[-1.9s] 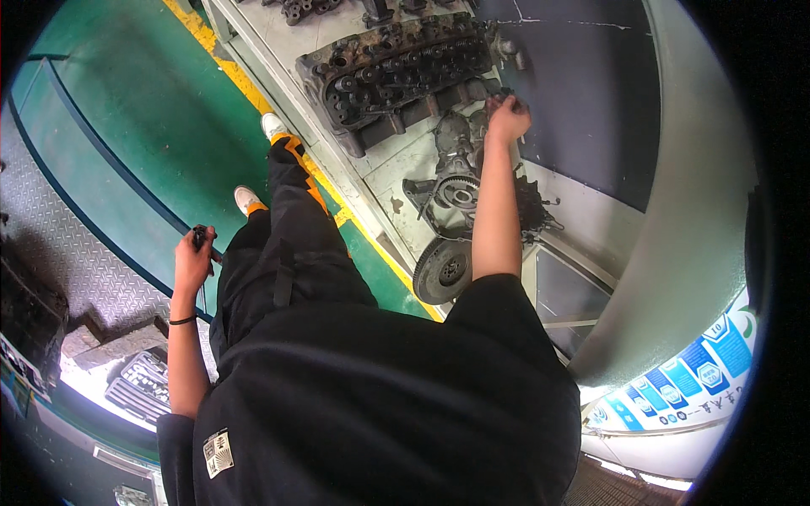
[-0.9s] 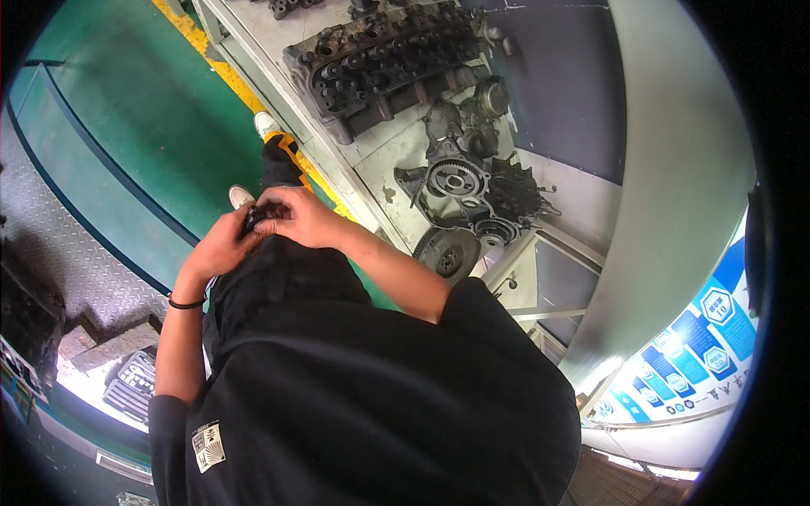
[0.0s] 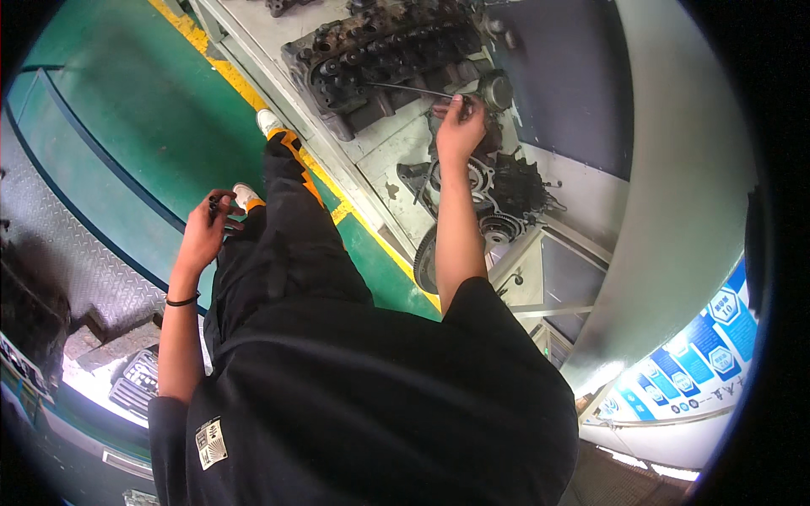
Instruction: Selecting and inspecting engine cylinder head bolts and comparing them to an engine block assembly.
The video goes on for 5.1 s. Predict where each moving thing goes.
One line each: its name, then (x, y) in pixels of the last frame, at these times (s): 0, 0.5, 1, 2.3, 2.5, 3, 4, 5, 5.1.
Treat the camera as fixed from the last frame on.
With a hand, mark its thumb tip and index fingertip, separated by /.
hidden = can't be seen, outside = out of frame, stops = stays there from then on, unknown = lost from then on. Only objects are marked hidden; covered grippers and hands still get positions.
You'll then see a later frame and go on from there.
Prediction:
bundle of long black bolts: (214, 210) (236, 226) (223, 239) (104, 340) (98, 323) (98, 344) (137, 285) (146, 263) (140, 268)
long black bolt: (418, 91) (384, 147) (269, 201) (112, 125) (134, 388) (142, 320) (352, 137) hidden hidden
left hand: (227, 193)/(233, 195) (250, 203)/(256, 181) (243, 228)/(249, 189) (76, 348)/(68, 337) (71, 339)/(59, 318) (69, 349)/(64, 325) (96, 280)/(99, 279) (101, 247)/(115, 244) (91, 254)/(104, 249)
right hand: (455, 93)/(459, 92) (384, 164)/(393, 155) (251, 210)/(254, 199) (119, 163)/(185, 152) (136, 348)/(141, 329) (150, 323)/(165, 307) (341, 138)/(345, 129) (389, 46)/(420, 33) (395, 42)/(429, 32)

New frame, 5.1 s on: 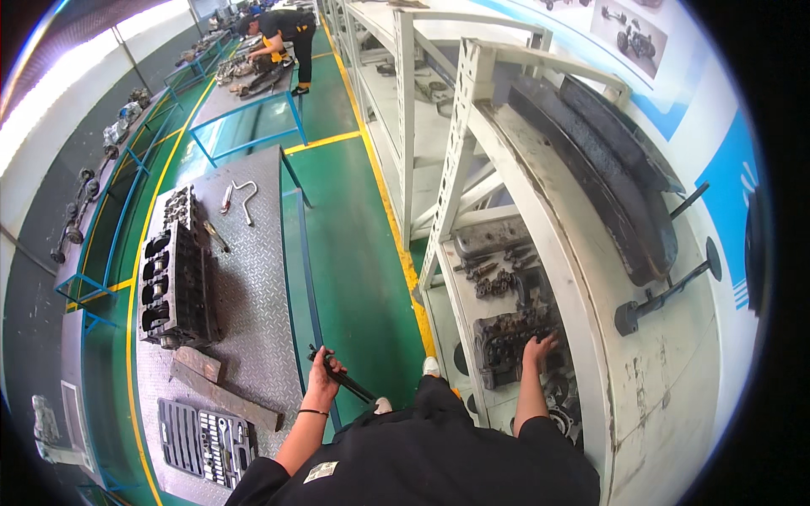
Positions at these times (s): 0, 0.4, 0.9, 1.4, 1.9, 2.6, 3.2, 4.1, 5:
bundle of long black bolts: (342, 377) (321, 389) (325, 384) (364, 380) (386, 380) (318, 389) (315, 391) (332, 393) (320, 439)
left hand: (322, 343)/(331, 350) (297, 360)/(307, 363) (309, 355)/(321, 354) (363, 355)/(372, 355) (379, 346)/(396, 354) (296, 355)/(305, 367) (312, 365)/(313, 366) (341, 386)/(340, 389) (329, 440)/(328, 445)
right hand: (535, 333)/(556, 327) (551, 318)/(569, 317) (385, 347)/(384, 345) (370, 339)/(370, 337) (432, 331)/(445, 317) (576, 321)/(575, 327) (446, 338)/(443, 340) (370, 355)/(386, 343) (492, 316)/(501, 321)

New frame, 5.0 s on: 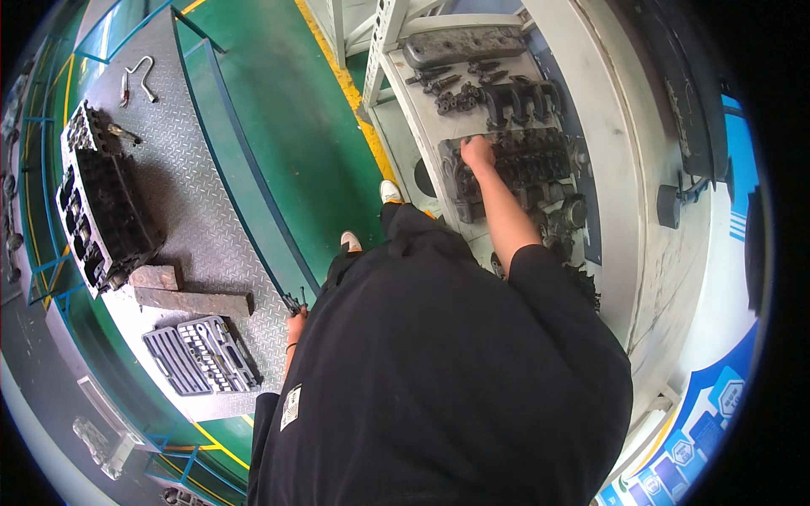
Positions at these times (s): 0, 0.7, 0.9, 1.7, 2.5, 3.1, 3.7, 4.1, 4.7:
bundle of long black bolts: (296, 305) (276, 298) (269, 302) (238, 255) (119, 186) (99, 199) (90, 200) (79, 180) (87, 188)
left hand: (305, 303)/(306, 309) (283, 294)/(286, 296) (277, 296)/(279, 301) (247, 250)/(250, 260) (118, 171)/(128, 174) (88, 202)/(90, 202) (65, 232)/(66, 223) (54, 171)/(62, 173) (72, 164)/(74, 169)
right hand: (461, 137)/(472, 144) (463, 137)/(471, 136) (469, 134)/(472, 141) (473, 143)/(479, 151) (204, 77)/(205, 70) (108, 189)/(114, 185) (97, 175)/(110, 184) (96, 171)/(97, 174) (100, 173)/(103, 180)

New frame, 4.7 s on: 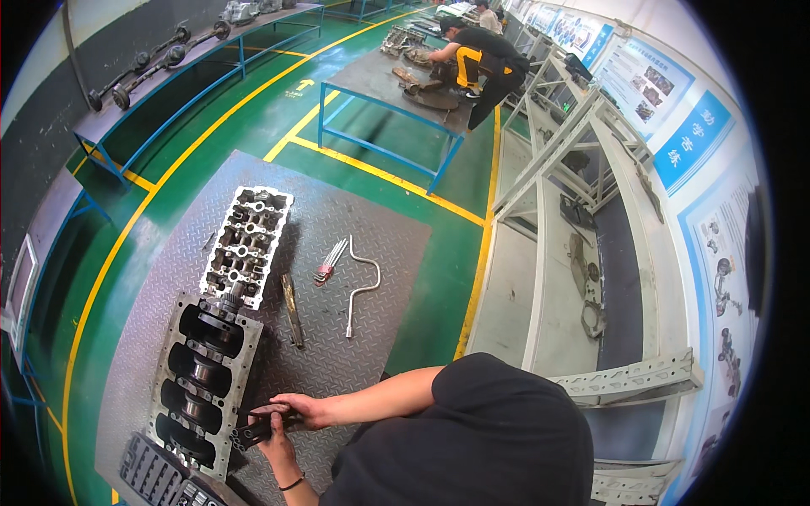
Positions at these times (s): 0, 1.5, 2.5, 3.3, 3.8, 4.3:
bundle of long black bolts: (263, 426) (264, 427) (247, 459) (236, 476) (230, 455) (229, 428)
left hand: (278, 410)/(271, 405) (263, 422)/(263, 407) (242, 456)/(236, 432) (231, 476)/(222, 452) (222, 458)/(216, 428) (220, 431)/(215, 403)
right hand: (272, 395)/(270, 408) (250, 398)/(250, 399) (272, 399)/(271, 403) (276, 417)/(275, 418) (283, 407)/(282, 410) (291, 382)/(289, 385)

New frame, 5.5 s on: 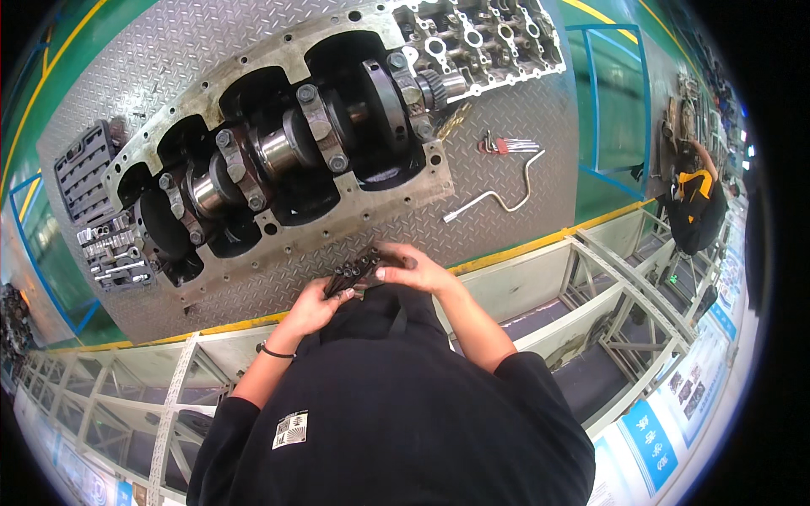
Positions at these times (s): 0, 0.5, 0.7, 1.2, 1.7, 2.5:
bundle of long black bolts: (353, 272) (348, 266) (339, 269) (320, 266) (261, 284) (237, 331)
long black bolt: hidden hidden (380, 255) (430, 235) (285, 331) (250, 330)
left hand: (352, 290)/(356, 283) (346, 280)/(346, 276) (339, 280)/(342, 272) (317, 283)/(322, 272) (273, 299)/(275, 287) (246, 335)/(254, 324)
right hand: (380, 275)/(366, 252) (367, 262)/(370, 252) (402, 241)/(402, 236) (540, 268)/(530, 228) (316, 355)/(320, 319) (248, 318)/(248, 306)

